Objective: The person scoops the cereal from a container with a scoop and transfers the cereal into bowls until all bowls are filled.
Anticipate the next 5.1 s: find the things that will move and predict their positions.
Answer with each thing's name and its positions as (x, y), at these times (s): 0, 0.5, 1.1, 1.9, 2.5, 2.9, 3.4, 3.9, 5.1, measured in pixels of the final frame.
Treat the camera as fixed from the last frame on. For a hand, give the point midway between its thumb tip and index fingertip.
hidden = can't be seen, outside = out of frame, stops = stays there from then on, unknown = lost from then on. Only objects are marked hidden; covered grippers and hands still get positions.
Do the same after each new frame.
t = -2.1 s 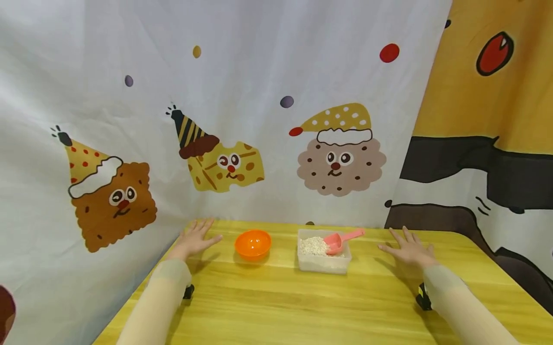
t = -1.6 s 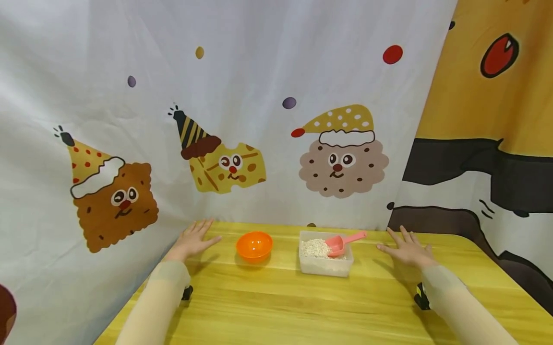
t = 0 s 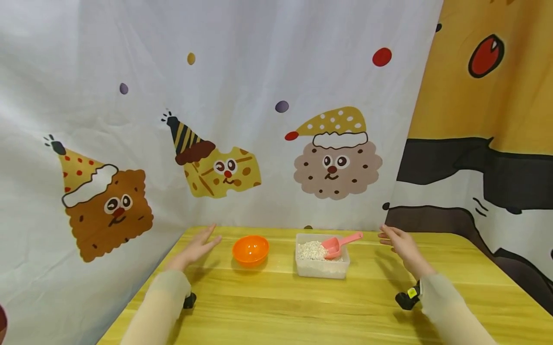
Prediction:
left hand: (218, 231) (226, 234) (253, 228) (299, 232) (305, 244) (306, 246) unknown
right hand: (384, 227) (369, 228) (364, 229) (362, 232) (361, 234) (360, 235) (355, 239) (358, 238) (352, 240)

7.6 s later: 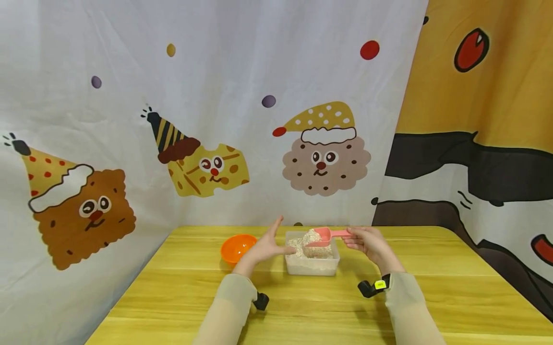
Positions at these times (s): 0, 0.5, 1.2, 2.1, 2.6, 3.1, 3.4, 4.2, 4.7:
pink plastic scoop: (328, 235) (328, 236) (328, 236) (328, 236) (327, 232) (321, 226) (315, 222) (302, 221) (292, 221)
left hand: (290, 232) (253, 227) (234, 244) (234, 249) (234, 249) unknown
right hand: (349, 230) (348, 231) (348, 231) (348, 232) (348, 229) (342, 223) (336, 219) (321, 217) (310, 216)

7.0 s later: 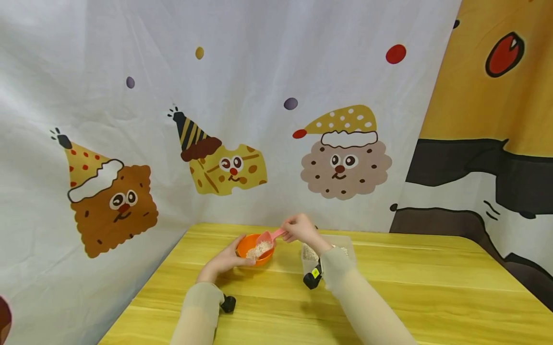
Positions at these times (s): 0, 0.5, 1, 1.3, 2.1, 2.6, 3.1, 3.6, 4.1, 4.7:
pink plastic scoop: (270, 238) (269, 235) (284, 228) (306, 225) (340, 230) (344, 232) (345, 235) (343, 239) (343, 245) (338, 248)
left hand: (251, 248) (251, 248) (250, 249) (251, 249) (249, 247) (256, 232) (303, 235) (314, 246) (313, 246) unknown
right hand: (282, 228) (277, 226) (297, 220) (325, 218) (364, 225) (368, 228) (368, 230) (367, 233) (365, 237) (358, 239)

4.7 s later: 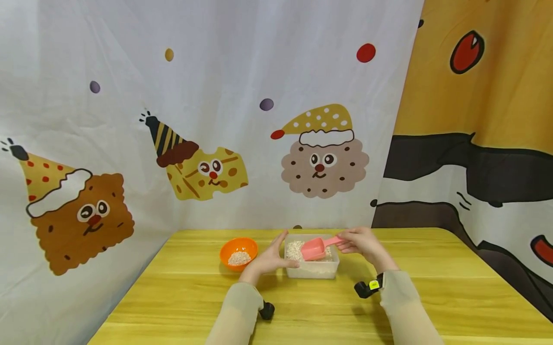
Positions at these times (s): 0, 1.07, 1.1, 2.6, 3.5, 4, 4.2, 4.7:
pink plastic scoop: (321, 246) (309, 248) (309, 249) (318, 240) stops
right hand: (340, 237) (325, 240) (325, 240) (339, 234) stops

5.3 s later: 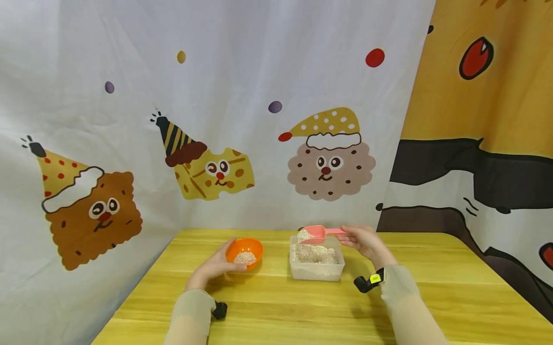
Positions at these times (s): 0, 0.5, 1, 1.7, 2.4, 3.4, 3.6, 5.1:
pink plastic scoop: (322, 233) (305, 227) (286, 226) (265, 233) (258, 240) (294, 229) (307, 229) (329, 236)
right hand: (342, 229) (323, 224) (304, 219) (279, 224) (265, 231) (312, 219) (327, 221) (350, 229)

